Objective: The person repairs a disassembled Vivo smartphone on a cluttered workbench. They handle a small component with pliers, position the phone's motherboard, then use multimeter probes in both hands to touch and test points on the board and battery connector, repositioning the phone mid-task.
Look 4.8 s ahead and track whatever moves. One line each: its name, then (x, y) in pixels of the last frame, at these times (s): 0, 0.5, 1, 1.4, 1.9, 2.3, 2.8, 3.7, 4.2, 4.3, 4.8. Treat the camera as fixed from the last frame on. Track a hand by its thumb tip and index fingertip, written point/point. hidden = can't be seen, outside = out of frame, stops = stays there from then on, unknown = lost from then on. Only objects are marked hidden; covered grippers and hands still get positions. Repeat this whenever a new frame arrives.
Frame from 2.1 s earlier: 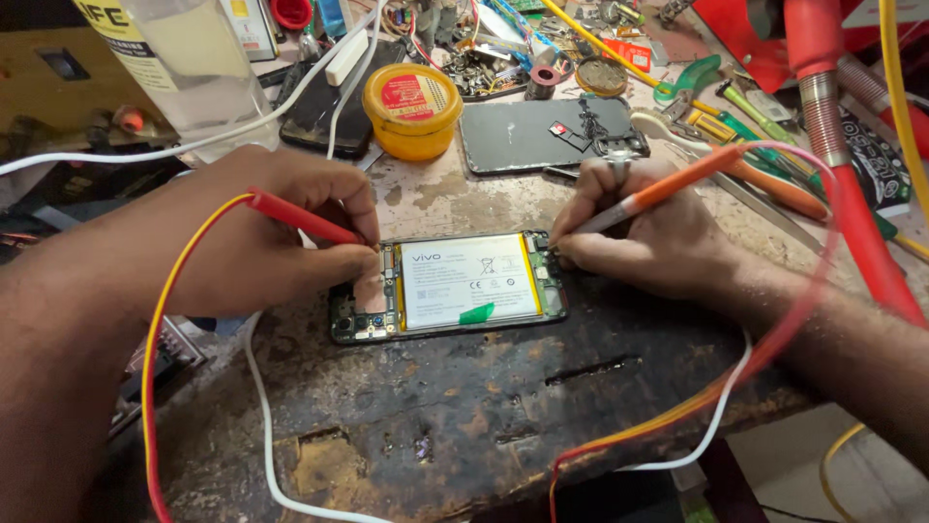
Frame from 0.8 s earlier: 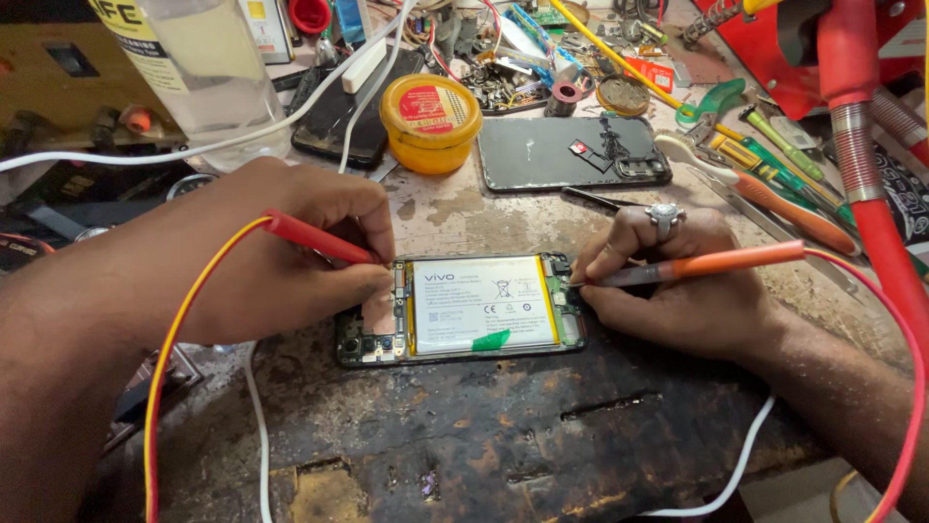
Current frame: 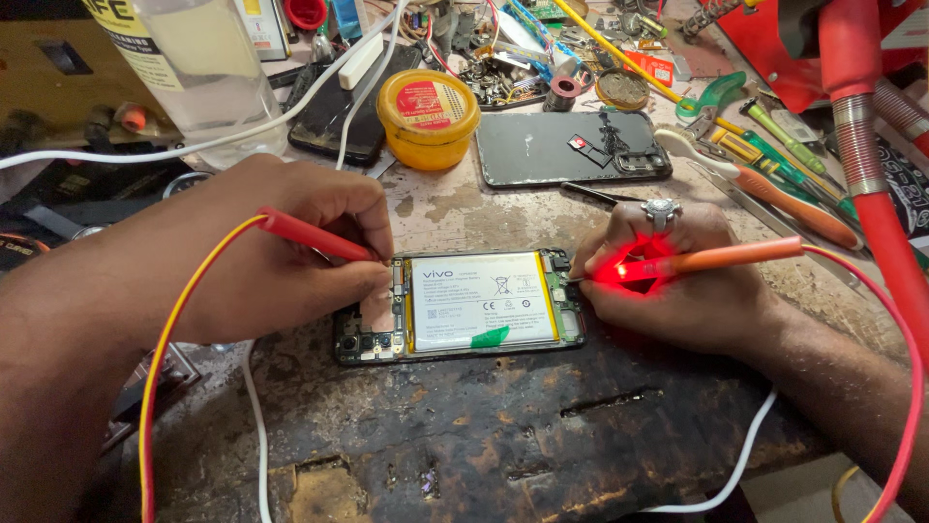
orange test probe with LED: (697, 260) (698, 261) (701, 256) (700, 256) (698, 258) (709, 253) (707, 254) (697, 228) (691, 246) (691, 248) (662, 162)
left hand: (397, 289)/(377, 263) (390, 285)/(374, 259) (401, 290)/(369, 273) (390, 287)/(366, 268) (398, 290)/(365, 274) (398, 291)/(365, 273) (401, 292)/(366, 271) (402, 291)/(366, 271) (388, 291)/(357, 281) (399, 292)/(365, 279) (406, 289)/(374, 266)
right hand: (588, 290)/(605, 275) (587, 295)/(609, 280) (592, 289)/(612, 275) (594, 287)/(613, 271) (591, 289)/(608, 272) (608, 313)/(625, 298) (604, 318)/(616, 301) (597, 257)/(606, 233) (607, 261)/(601, 242) (609, 264)/(601, 245) (600, 236)/(601, 187)

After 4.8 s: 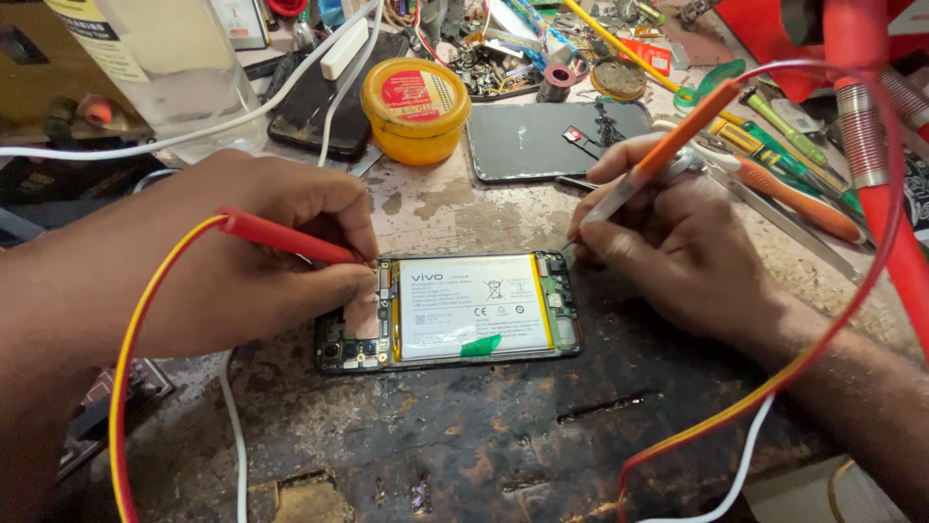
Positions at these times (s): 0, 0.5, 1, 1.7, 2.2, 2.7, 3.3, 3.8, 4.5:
orange test probe with LED: (660, 154) (652, 166) (653, 164) (656, 167) (655, 165) (655, 166) (657, 168) (698, 205) (683, 202)
left hand: (395, 291)/(361, 267) (399, 295)/(360, 273) (381, 295)/(342, 280) (385, 296)/(348, 286) (384, 297)/(352, 281) (384, 295)/(352, 281) (368, 297)/(341, 282) (397, 291)/(361, 275) (396, 294)/(360, 275)
right hand: (597, 231)/(597, 180) (590, 242)/(592, 198) (589, 248)/(596, 198) (593, 244)/(597, 200) (592, 245)/(598, 201) (592, 244)/(598, 201) (589, 242)/(596, 200) (612, 271)/(629, 236) (600, 252)/(596, 227)

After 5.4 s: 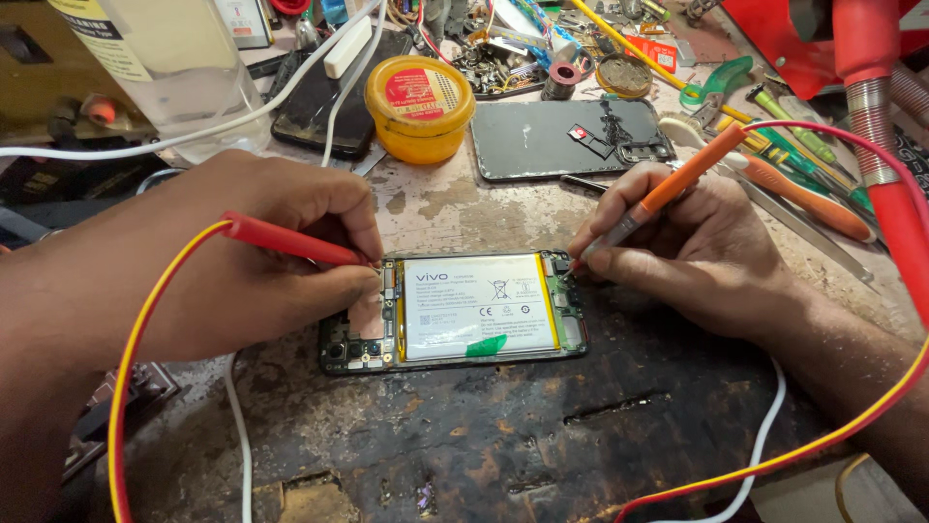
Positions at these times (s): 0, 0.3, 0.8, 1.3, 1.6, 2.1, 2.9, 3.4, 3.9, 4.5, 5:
orange test probe with LED: (666, 190) (666, 192) (666, 191) (665, 192) (666, 194) (665, 195) (676, 202) (682, 225) (682, 230) (685, 244) (683, 255)
left hand: (399, 294)/(365, 270) (393, 295)/(358, 277) (396, 296)/(358, 273) (402, 294)/(363, 276) (378, 295)/(346, 280) (379, 294)/(348, 277) (390, 292)/(353, 266) stops
right hand: (601, 257)/(602, 230) (601, 263)/(600, 235) (602, 259)/(604, 233) (602, 262)/(601, 234) (600, 263)/(601, 236) (600, 264)/(600, 239) (616, 284)/(618, 254) (615, 300)/(616, 271) (612, 304)/(613, 276) (625, 324)/(628, 272) (620, 331)/(623, 302)

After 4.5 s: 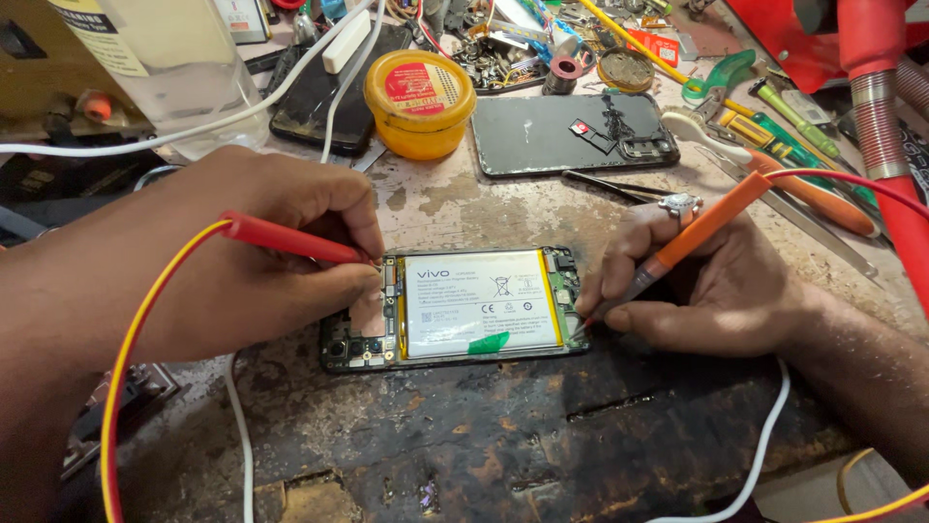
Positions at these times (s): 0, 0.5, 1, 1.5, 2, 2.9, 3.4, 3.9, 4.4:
opened Vivo smartphone: (454, 309) (454, 309) (454, 309) (454, 309) (454, 309) (489, 296) (533, 275) (538, 278) (540, 279)
red test probe: (295, 240) (292, 239) (286, 241) (282, 240) (284, 240) (293, 210) (329, 226) (346, 233) (363, 224)
orange test probe with LED: (688, 240) (686, 251) (680, 252) (704, 199) (707, 183) (653, 271) (707, 234) (580, 265) (605, 251)
left hand: (392, 290)/(355, 266) (389, 289)/(355, 264) (380, 287)/(354, 267) (375, 289)/(358, 264) (387, 289)/(361, 266) (362, 262)/(363, 225) (386, 285)/(387, 254) (404, 281)/(410, 246) (432, 268)/(430, 234)
right hand: (627, 320)/(630, 268) (622, 327)/(625, 299) (619, 329)/(618, 308) (629, 275)/(634, 252) (630, 247)/(626, 236) (593, 338)/(600, 261) (601, 221)/(582, 187) (542, 364)/(523, 262) (544, 258)/(527, 217)

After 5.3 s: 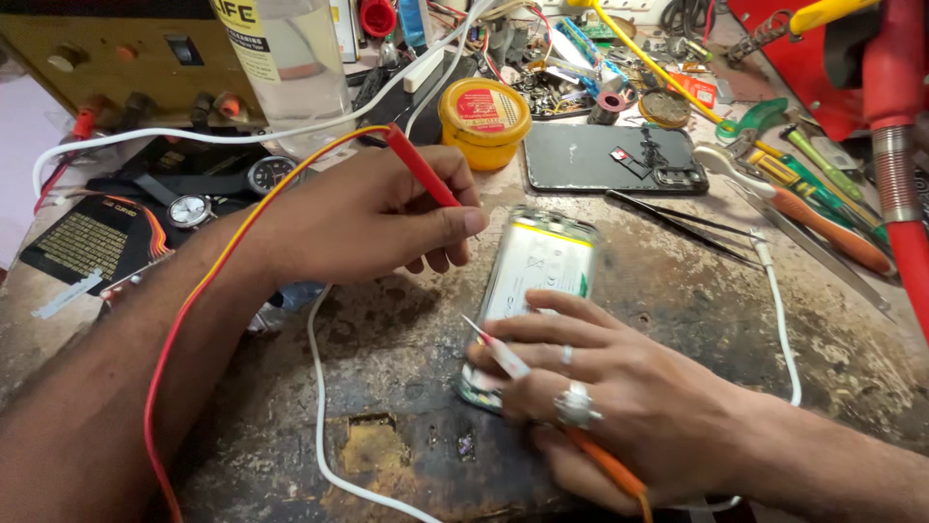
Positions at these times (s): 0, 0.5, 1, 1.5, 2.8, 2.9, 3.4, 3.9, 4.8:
opened Vivo smartphone: (531, 308) (540, 315) (549, 287) (508, 267) (511, 281) stops
red test probe: (424, 169) (422, 155) (433, 158) (445, 181) (487, 292) (485, 291) (492, 307) (489, 307) (506, 334)
orange test probe with LED: (563, 415) (585, 325) (661, 299) (597, 236) (681, 273) (659, 275) (756, 234) (738, 184) (742, 187)
left hand: (485, 219)/(470, 227) (492, 204)/(477, 207) (506, 223)/(496, 219) (507, 230)/(504, 213) (549, 307)/(550, 269) (550, 308)/(546, 271) (539, 335)/(549, 303) (540, 339)/(549, 308) (556, 342)/(549, 315)
right hand: (550, 440)/(522, 405) (505, 414)/(588, 258) (598, 372)/(641, 301) (587, 318)/(559, 229) (608, 280)/(604, 241) (596, 318)/(598, 250) (663, 236)/(634, 210) (675, 228)/(650, 212) (690, 234)/(669, 215)

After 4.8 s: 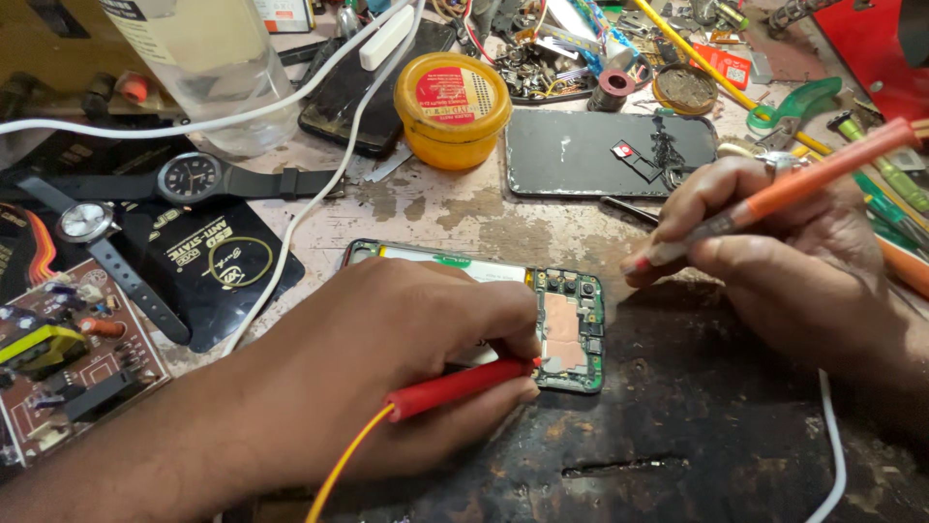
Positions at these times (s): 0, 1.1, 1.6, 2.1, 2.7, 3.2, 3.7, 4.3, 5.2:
orange test probe with LED: (777, 198) (722, 229) (728, 213) (726, 217) (726, 217) (731, 208) (730, 208) (713, 252) (669, 184)
left hand: (523, 400)/(518, 363) (518, 401)/(511, 368) (519, 413)/(505, 383) (517, 411)/(501, 384) (519, 411)/(494, 375) (504, 405)/(498, 373) (505, 404)/(518, 373) (505, 398)/(504, 374) (514, 406)/(522, 377)
right hand: (706, 252)/(680, 229) (660, 285)/(650, 273) (671, 269)/(663, 245) (669, 273)/(663, 251) (669, 274)/(661, 251) (673, 251)/(664, 234) (672, 249)/(663, 233) (652, 266)/(641, 243) (620, 233)/(603, 238)

